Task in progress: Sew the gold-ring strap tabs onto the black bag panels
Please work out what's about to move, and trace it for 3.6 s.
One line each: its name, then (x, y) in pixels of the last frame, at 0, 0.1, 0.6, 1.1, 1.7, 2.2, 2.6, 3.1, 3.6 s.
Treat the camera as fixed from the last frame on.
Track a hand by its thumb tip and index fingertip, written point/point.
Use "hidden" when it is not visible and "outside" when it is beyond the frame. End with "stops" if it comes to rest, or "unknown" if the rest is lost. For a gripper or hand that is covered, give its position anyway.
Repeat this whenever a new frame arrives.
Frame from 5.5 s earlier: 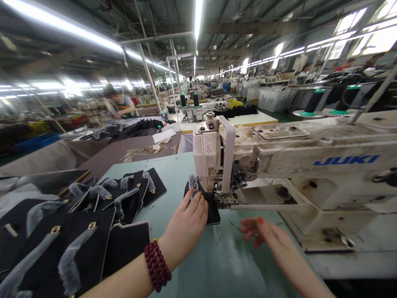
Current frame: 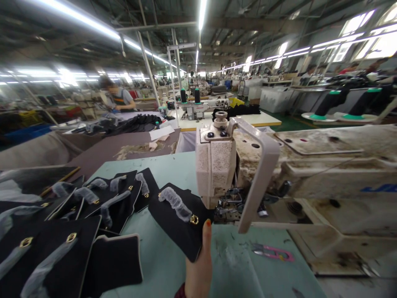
black bag panel with plastic-wrapped handle and gold rings: (180, 217) (179, 215) (189, 219) (179, 230) (177, 239) (177, 242) (177, 230) (176, 229) (176, 224)
left hand: (207, 226)/(201, 216) (206, 228)/(203, 219) (167, 253)/(170, 240) (196, 253)/(203, 209) (201, 245)/(204, 213) (203, 240)/(203, 211) (205, 233)/(205, 205) (208, 231)/(203, 213) (206, 221)/(206, 207)

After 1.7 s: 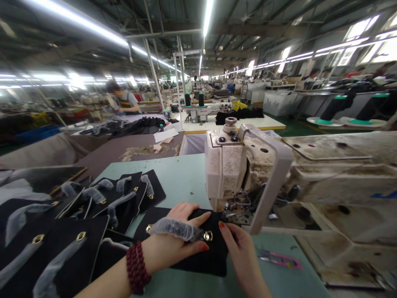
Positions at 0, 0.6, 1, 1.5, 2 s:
black bag panel with plastic-wrapped handle and gold rings: (183, 241) (182, 243) (183, 232) (182, 231) (182, 226)
left hand: (207, 247)/(210, 215) (209, 242)/(209, 213) (211, 236)/(211, 207) (214, 234)/(209, 216) (213, 223)/(211, 210)
right hand: (219, 222)/(216, 237) (221, 225)/(214, 233) (223, 229)/(216, 239) (223, 234)/(217, 253) (223, 227)/(216, 246)

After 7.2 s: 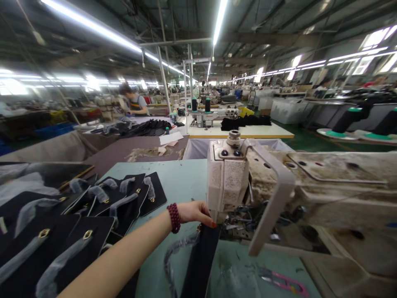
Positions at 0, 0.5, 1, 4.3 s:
black bag panel with plastic-wrapped handle and gold rings: (200, 261) (205, 262) (214, 272) outside
left hand: (215, 228)/(216, 228) (218, 229)/(216, 230) (219, 232)/(217, 236) outside/(158, 280)

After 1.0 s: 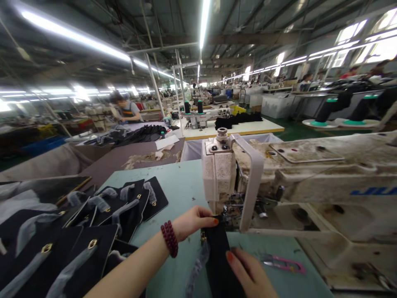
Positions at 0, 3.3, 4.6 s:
black bag panel with plastic-wrapped handle and gold rings: (218, 262) outside outside
pink thread snips: (283, 264) (283, 264) (171, 291)
left hand: (219, 224)/(219, 228) outside/(166, 276) outside

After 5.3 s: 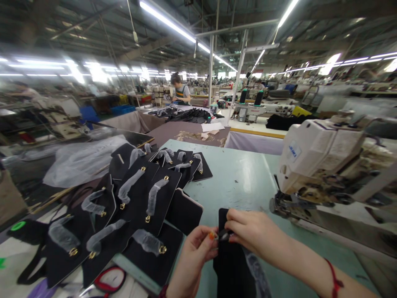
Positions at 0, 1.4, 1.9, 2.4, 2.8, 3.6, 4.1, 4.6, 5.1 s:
black bag panel with plastic-wrapped handle and gold rings: (237, 264) (247, 243) (244, 239) (243, 233) (241, 237) (241, 237) (241, 237) (241, 237) (249, 228)
pink thread snips: (227, 234) (329, 284) (322, 283) outside (280, 285) (283, 281) (294, 288) (305, 296) (298, 275)
left hand: (214, 233)/(214, 238) (270, 279)/(273, 265) (271, 274)/(274, 272) (244, 250)/(252, 252) (259, 275)/(254, 271) (262, 279)/(257, 288) (257, 281)/(258, 289) (231, 270)/(236, 269) (240, 242)/(250, 238)
right hand: (233, 236)/(231, 233) (316, 279)/(300, 263) (314, 282)/(297, 265) (298, 287)/(301, 268) (277, 283)/(272, 278) (298, 291)/(286, 276) (274, 269)/(267, 267) (330, 296)/(299, 269) (296, 261)/(277, 250)

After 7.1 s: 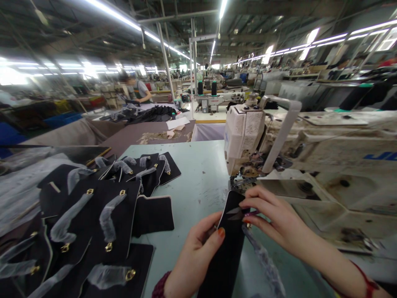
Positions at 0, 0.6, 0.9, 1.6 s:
pink thread snips: (242, 212) (239, 214) (248, 203) (279, 221)
left hand: (225, 230)/(228, 215) (228, 233)/(235, 219) (225, 231)/(228, 213) (210, 224)/(213, 210)
right hand: (247, 213)/(241, 208) (243, 212)/(240, 210) (250, 202)/(247, 202) (281, 225)/(276, 219)

